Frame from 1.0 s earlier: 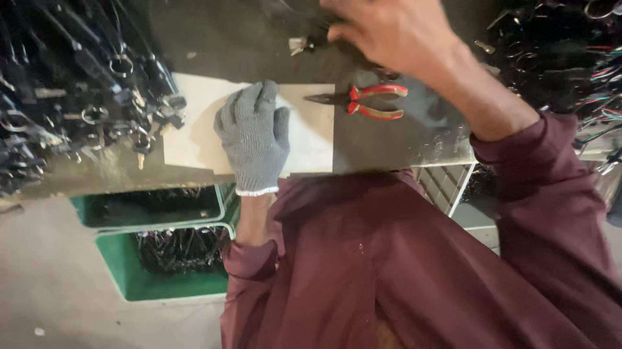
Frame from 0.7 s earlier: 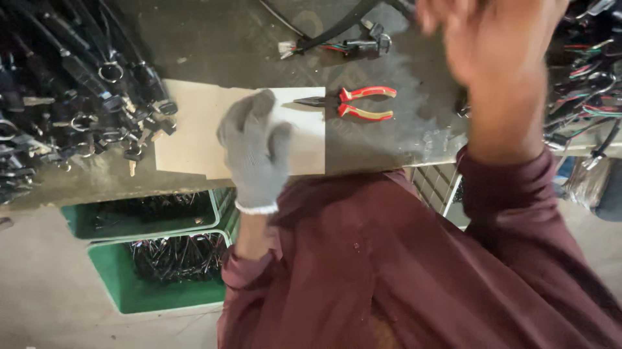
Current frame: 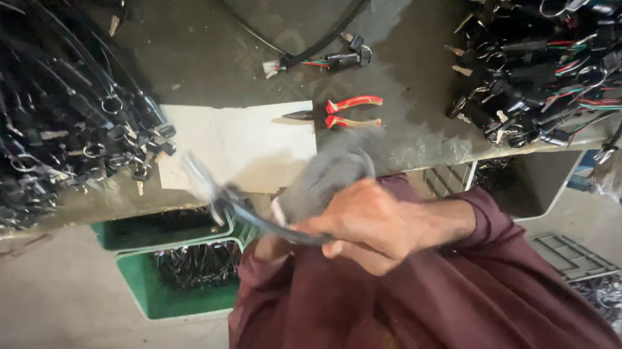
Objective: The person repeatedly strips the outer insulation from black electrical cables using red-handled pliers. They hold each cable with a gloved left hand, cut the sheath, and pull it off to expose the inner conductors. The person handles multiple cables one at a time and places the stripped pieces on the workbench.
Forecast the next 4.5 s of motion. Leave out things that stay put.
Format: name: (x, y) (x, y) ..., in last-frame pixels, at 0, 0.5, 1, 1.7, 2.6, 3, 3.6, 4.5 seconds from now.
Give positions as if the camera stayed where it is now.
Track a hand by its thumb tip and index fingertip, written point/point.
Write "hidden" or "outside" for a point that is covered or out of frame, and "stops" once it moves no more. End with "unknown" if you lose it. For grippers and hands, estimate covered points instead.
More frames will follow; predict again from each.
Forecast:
black cable with key switch: (277, 228) (315, 151) (410, 152) (273, 166) (247, 133) (236, 122) (273, 72) (272, 98)
red-handled pliers: (336, 113) (336, 113) (336, 113) (336, 113) (336, 113) (336, 113) (336, 113) (347, 166)
left hand: (302, 150)/(322, 121) (294, 148)/(307, 149) (355, 170)/(344, 157) (308, 162)/(297, 137) (317, 152)/(309, 130) (321, 166)/(323, 139) (313, 144)/(315, 119) (314, 166)/(322, 133)
right hand: (328, 233)/(310, 217) (344, 149)/(343, 129) (491, 103)/(461, 107) (331, 147)/(318, 121) (330, 151)/(317, 140) (322, 160)/(321, 163) (327, 152)/(322, 121) (327, 181)/(337, 159)

